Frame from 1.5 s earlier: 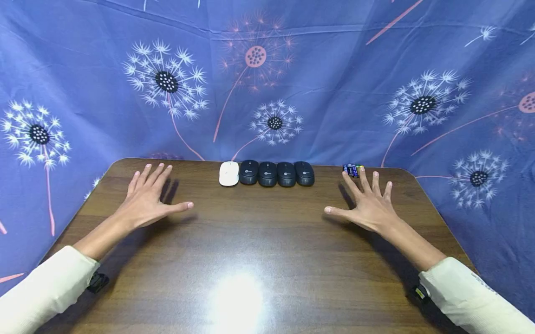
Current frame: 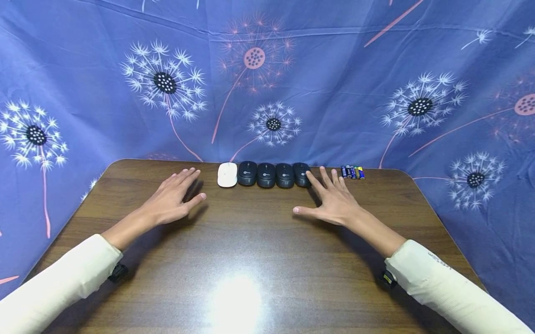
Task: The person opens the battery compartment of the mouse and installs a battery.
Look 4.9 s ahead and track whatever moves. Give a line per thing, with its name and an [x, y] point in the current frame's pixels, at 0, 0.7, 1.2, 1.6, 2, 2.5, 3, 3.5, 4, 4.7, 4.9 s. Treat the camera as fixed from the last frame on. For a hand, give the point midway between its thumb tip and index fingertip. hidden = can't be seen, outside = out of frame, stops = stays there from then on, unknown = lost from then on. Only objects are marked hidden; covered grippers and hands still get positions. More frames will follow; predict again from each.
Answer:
white computer mouse: [227, 174] [227, 174] [227, 174] [227, 174] [227, 174] [227, 174] [227, 174] [228, 175] [226, 178] [225, 184] [225, 187]
right hand: [308, 190] [289, 189] [275, 187] [262, 188] [253, 191] [242, 189] [235, 187] [232, 189] [232, 191] [232, 199] [233, 204]

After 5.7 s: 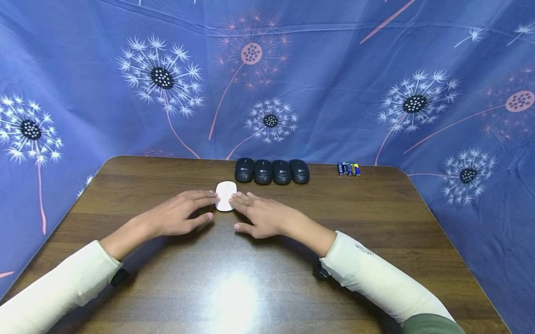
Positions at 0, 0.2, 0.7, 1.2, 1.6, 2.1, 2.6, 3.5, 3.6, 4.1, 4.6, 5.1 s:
white computer mouse: [226, 196] [226, 198] [229, 208] [230, 208] [229, 208] [230, 207] [231, 203] [237, 200] [238, 201] [238, 202] stops
left hand: [219, 208] [220, 211] [222, 221] [226, 209] [229, 211] [230, 211] [228, 205] [234, 195] [235, 193] [240, 202] stops
right hand: [235, 214] [235, 217] [238, 229] [246, 209] [239, 212] [240, 209] [239, 204] [247, 200] [248, 200] [249, 203] [248, 196] [244, 198]

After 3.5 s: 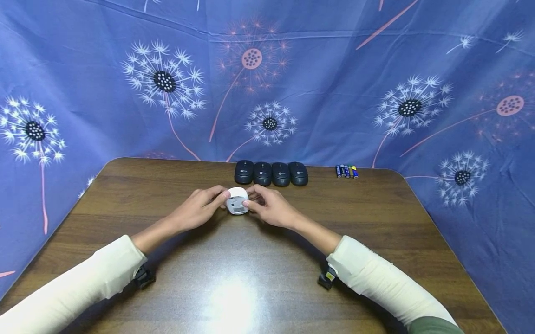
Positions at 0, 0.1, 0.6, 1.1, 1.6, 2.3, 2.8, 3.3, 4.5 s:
white battery cover: [238, 193] [239, 193] [239, 191] [238, 191] [238, 194] [238, 193] [242, 184] [250, 180] [285, 203]
right hand: [247, 201] [248, 201] [249, 204] [248, 197] [244, 199] [241, 200] [245, 188] [254, 183] [291, 206]

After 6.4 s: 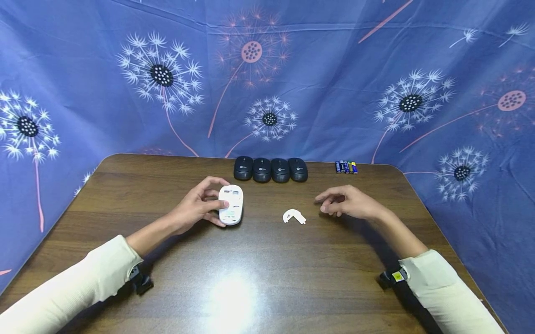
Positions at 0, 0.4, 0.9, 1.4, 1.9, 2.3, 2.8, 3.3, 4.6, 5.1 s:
blue and yellow battery: [354, 168] [354, 168] [354, 168] [354, 168] [354, 168] [354, 168] [354, 168] [354, 168] [373, 164] [369, 166]
right hand: [326, 207] [337, 202] [354, 194] [364, 184] [364, 176] [364, 172] [360, 171] [359, 170] [377, 163] [371, 166]

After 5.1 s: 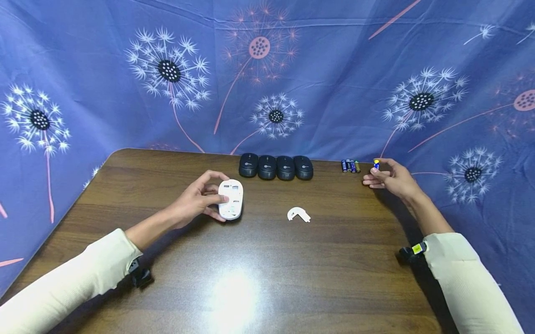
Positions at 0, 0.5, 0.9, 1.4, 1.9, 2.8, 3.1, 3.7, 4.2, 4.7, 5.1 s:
blue and yellow battery: [376, 165] [364, 170] [351, 177] [340, 177] [321, 177] [308, 177] [306, 177] [294, 177] [281, 183] [270, 185] [259, 186]
right hand: [378, 165] [366, 171] [354, 177] [342, 178] [324, 177] [311, 179] [309, 178] [296, 179] [283, 184] [271, 186] [259, 188]

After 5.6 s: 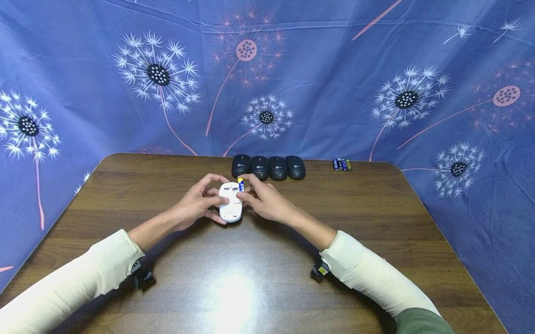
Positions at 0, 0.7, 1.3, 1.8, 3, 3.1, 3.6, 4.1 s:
white computer mouse: [231, 202] [228, 201] [229, 201] [228, 204] [233, 208] [235, 210] [238, 217] [238, 218]
blue and yellow battery: [241, 186] [233, 193] [234, 196] [234, 199] [238, 200] [239, 202] [240, 209] [239, 208]
left hand: [231, 192] [229, 191] [229, 192] [230, 194] [232, 200] [233, 202] [234, 210] [230, 206]
right hand: [240, 187] [236, 190] [235, 191] [236, 194] [241, 199] [242, 202] [243, 208] [244, 206]

